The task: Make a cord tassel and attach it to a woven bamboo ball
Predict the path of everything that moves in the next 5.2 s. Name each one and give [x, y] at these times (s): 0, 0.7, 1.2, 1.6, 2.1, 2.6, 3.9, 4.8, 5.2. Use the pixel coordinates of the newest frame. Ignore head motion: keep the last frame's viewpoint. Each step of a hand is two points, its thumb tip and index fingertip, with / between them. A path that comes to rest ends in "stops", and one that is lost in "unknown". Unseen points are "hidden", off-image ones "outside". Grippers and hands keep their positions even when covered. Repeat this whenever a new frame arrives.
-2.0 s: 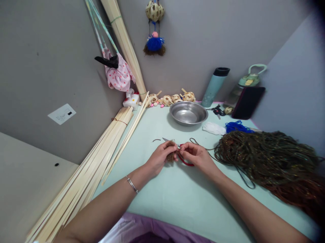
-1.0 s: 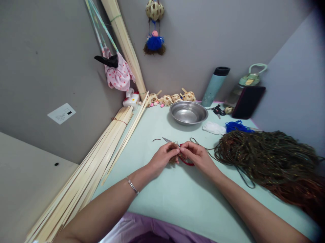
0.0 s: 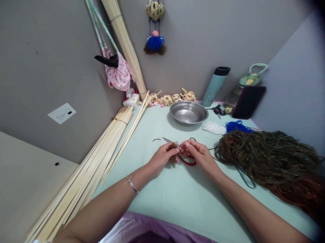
small brown cord tassel: [173, 154] [172, 153] [172, 153] [170, 150] [170, 148] [172, 150] [172, 151] stops
left hand: [182, 149]/[180, 151] [180, 147]/[178, 149] [181, 149]/[179, 150] [178, 146]/[176, 147] [177, 144]/[175, 145] [180, 147]/[177, 147] stops
right hand: [184, 143]/[181, 149] [180, 148]/[181, 151] [183, 144]/[181, 151] [180, 148]/[180, 152] [181, 145]/[181, 156] [179, 150]/[180, 154] [178, 150]/[181, 155] [180, 148]/[184, 157] [179, 148]/[182, 152]

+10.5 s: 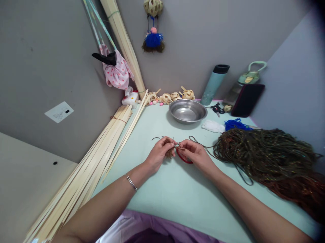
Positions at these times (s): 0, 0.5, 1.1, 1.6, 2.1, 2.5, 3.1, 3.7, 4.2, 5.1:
left hand: [176, 144]/[173, 145] [179, 146]/[177, 146] [177, 143]/[176, 143] [177, 146]/[173, 147] [178, 145]/[175, 146] [179, 148]/[175, 148] [179, 148]/[177, 147] [179, 149]/[177, 150] [178, 147]/[176, 148] [180, 149]/[177, 149]
right hand: [178, 148]/[181, 150] [178, 149]/[182, 151] [178, 148]/[181, 151] [177, 151]/[179, 153] [178, 147]/[180, 150] [183, 141]/[182, 149] [179, 145]/[181, 150] [178, 148]/[180, 146] stops

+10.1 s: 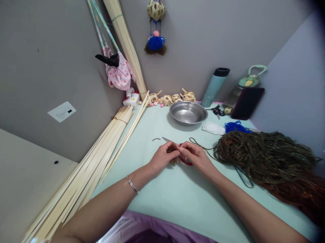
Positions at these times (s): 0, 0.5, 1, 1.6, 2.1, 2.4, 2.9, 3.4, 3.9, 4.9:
small brown cord tassel: [173, 155] [173, 154] [173, 154] [172, 154] [174, 153] [173, 152] [172, 152] [174, 155] [172, 154] [172, 146]
left hand: [184, 150]/[179, 151] [181, 149]/[178, 149] [180, 151]/[178, 150] [179, 148]/[177, 148] [182, 150]/[179, 150] [180, 147]/[177, 147] [180, 147]/[177, 147] [182, 150]/[179, 151] [180, 146]/[177, 147] [174, 139]/[172, 140]
right hand: [180, 146]/[182, 153] [179, 148]/[181, 150] [180, 152]/[182, 152] [179, 153]/[182, 154] [182, 145]/[182, 150] [180, 146]/[184, 156] [179, 146]/[183, 156] [179, 150]/[181, 152] [179, 152]/[182, 154] [173, 156]/[171, 158]

